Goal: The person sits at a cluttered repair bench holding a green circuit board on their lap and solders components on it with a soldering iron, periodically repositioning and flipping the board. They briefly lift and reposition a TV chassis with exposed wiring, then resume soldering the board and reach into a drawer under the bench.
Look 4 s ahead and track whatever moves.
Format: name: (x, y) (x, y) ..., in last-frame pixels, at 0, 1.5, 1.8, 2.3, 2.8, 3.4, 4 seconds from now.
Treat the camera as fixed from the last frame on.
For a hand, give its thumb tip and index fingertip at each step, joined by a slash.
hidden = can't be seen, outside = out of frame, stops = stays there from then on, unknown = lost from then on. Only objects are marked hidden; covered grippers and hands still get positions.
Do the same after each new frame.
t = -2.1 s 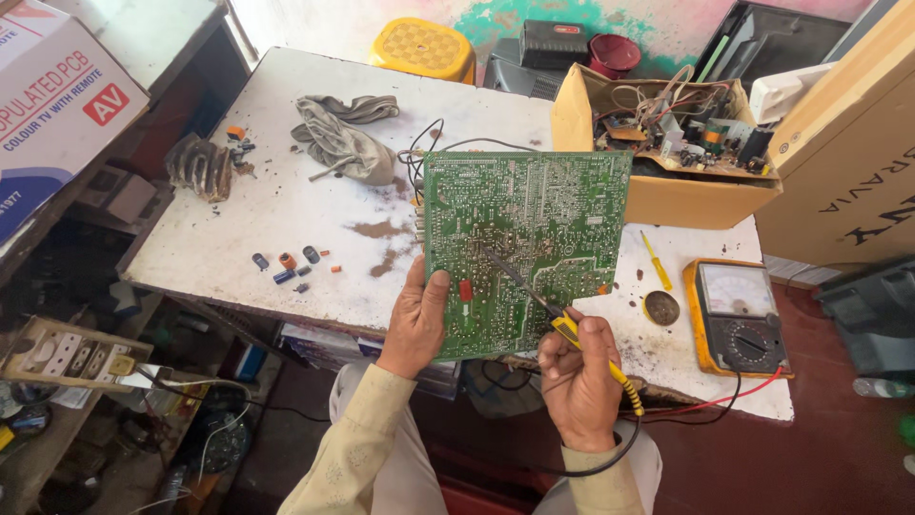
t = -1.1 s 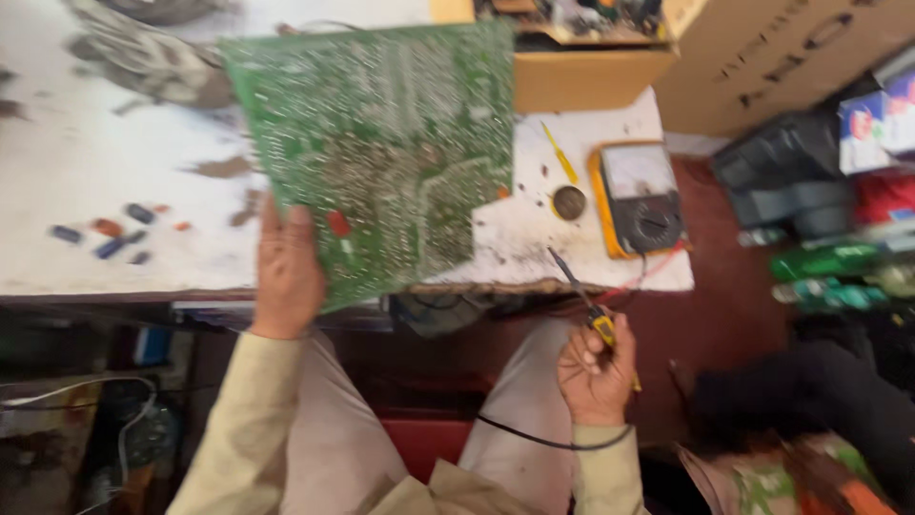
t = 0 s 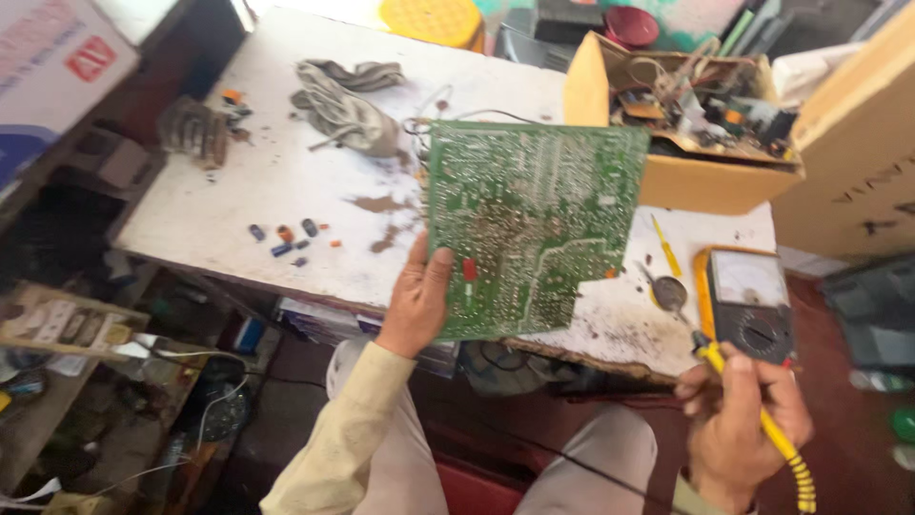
yellow soldering iron: (715, 359) (571, 339) (681, 428) (573, 342) (561, 329) (557, 328) (596, 360)
right hand: (732, 361)/(714, 360) (600, 348)/(584, 340) (701, 416)/(681, 415) (600, 344)/(585, 336) (587, 327)/(568, 318) (582, 324)/(560, 317) (621, 368)/(606, 361)

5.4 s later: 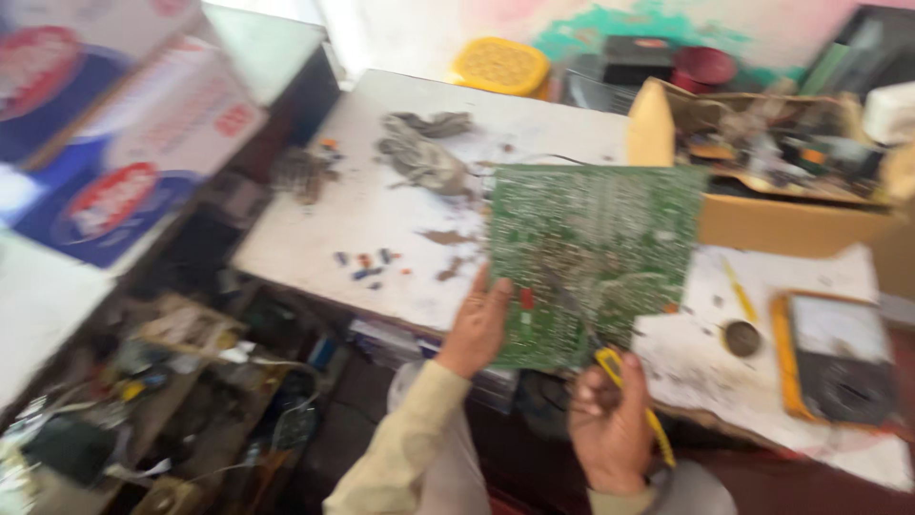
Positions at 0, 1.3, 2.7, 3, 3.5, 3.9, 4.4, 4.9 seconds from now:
yellow soldering iron: (610, 363) (695, 348) (696, 253) (698, 277) (671, 265) (662, 275) (707, 272) (684, 290)
right hand: (636, 358)/(612, 360) (713, 362)/(708, 349) (706, 262)/(703, 261) (714, 278)/(710, 274) (654, 281)/(664, 257) (660, 283)/(671, 265) (735, 273)/(717, 274) (711, 295)/(697, 298)

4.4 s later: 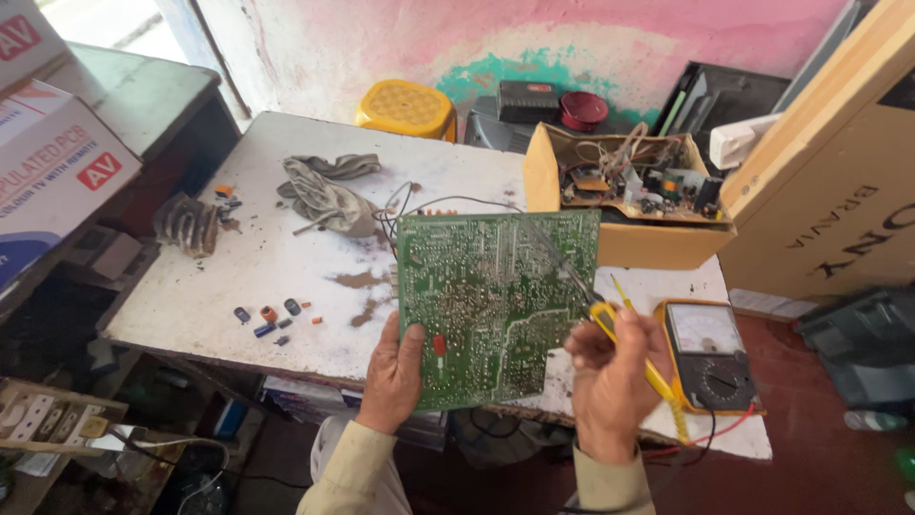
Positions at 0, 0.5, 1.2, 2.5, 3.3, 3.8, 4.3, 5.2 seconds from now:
yellow soldering iron: (603, 315) (587, 330) (671, 419) (555, 401) (536, 393) (532, 406) (623, 463) (535, 391)
left hand: (417, 331)/(427, 310) (414, 333)/(427, 311) (406, 343)/(403, 314) (412, 334)/(425, 311) stops
right hand: (626, 314)/(612, 315) (610, 333)/(599, 336) (679, 418)/(669, 427) (575, 400)/(560, 387) (554, 388)/(538, 377) (552, 418)/(547, 403) (646, 468)/(627, 453) (557, 385)/(539, 376)

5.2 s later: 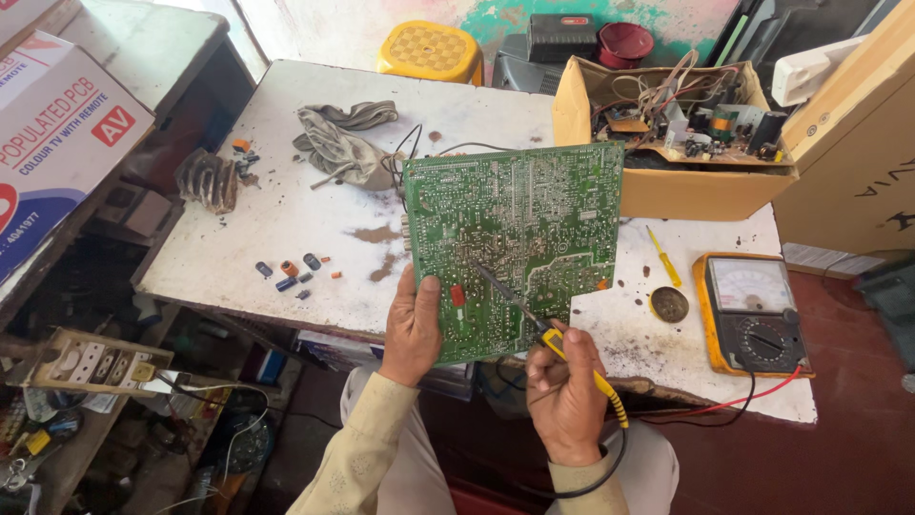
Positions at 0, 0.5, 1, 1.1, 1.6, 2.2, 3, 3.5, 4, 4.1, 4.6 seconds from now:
yellow soldering iron: (555, 340) (553, 337) (549, 339) (548, 342) (680, 433) (562, 335) (557, 330) (569, 360) (652, 412) (606, 382) (557, 335)
right hand: (577, 335)/(559, 326) (574, 334)/(558, 322) (564, 340)/(555, 327) (558, 344)/(554, 329) (701, 428)/(678, 418) (582, 331)/(568, 320) (576, 321)/(558, 319) (589, 368)/(583, 356) (678, 418)/(657, 403) (633, 385)/(616, 374) (579, 330)/(564, 321)

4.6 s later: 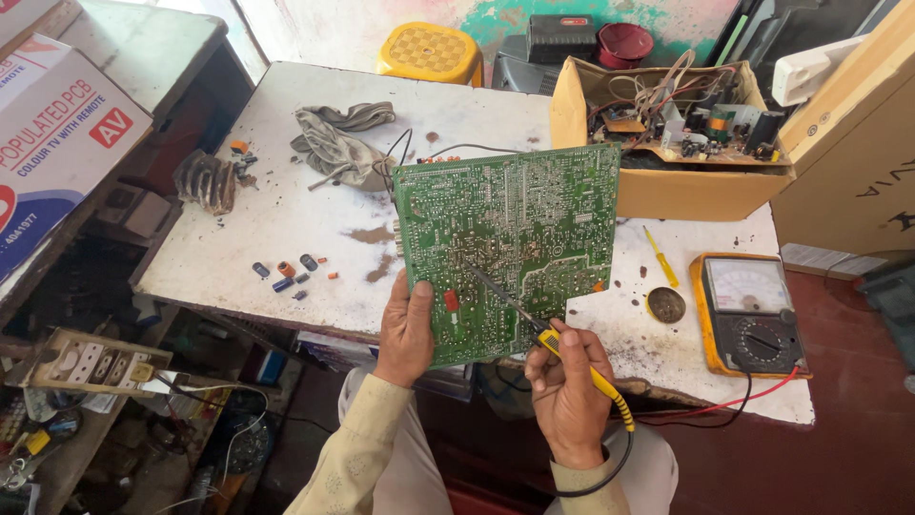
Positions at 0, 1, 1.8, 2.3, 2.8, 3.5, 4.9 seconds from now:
green circuit board: (506, 253) (507, 255) (505, 253) (501, 254) (472, 255) (497, 254) (497, 253)
yellow soldering iron: (550, 340) (550, 339) (549, 336) (553, 352) (709, 469) (579, 352) (579, 356)
left hand: (422, 287)/(437, 261) (422, 286)/(440, 263) (420, 284)/(437, 260) (418, 290)/(430, 265) (398, 299)/(408, 271) (413, 286)/(427, 263) (411, 288)/(427, 264)
right hand: (573, 336)/(558, 327) (573, 333)/(557, 326) (572, 328)/(555, 323) (576, 353)/(564, 343) (731, 476)/(708, 460) (605, 350)/(589, 340) (605, 360)/(593, 354)

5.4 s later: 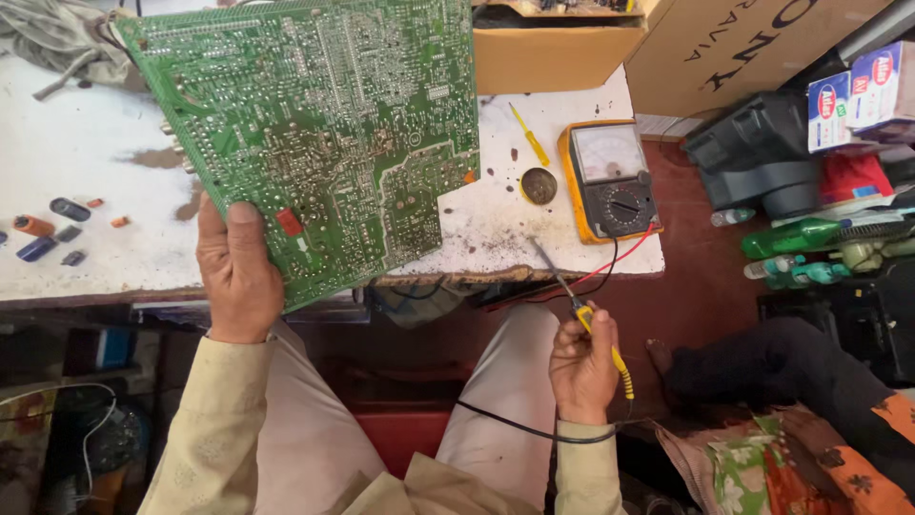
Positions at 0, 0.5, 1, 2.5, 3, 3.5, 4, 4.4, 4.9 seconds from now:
green circuit board: (326, 150) (357, 140) (354, 138) (352, 137) (325, 147) (328, 150) (350, 144) stops
yellow soldering iron: (585, 316) (475, 268) (427, 232) (417, 237) (567, 301) (580, 313) (427, 238) stops
left hand: (245, 213)/(248, 173) (259, 199)/(269, 166) (250, 192)/(265, 151) (248, 191)/(260, 150) (236, 217)/(236, 178) (243, 214)/(235, 174) (240, 197)/(254, 157) (238, 196)/(250, 154) (235, 196)/(247, 151)
right hand: (608, 318)/(594, 313) (499, 267)/(488, 252) (452, 222)/(433, 217) (440, 228)/(425, 223) (586, 296)/(567, 297) (599, 309)/(579, 299) (453, 228)/(435, 223) (442, 221)/(422, 216) (447, 223)/(427, 220)

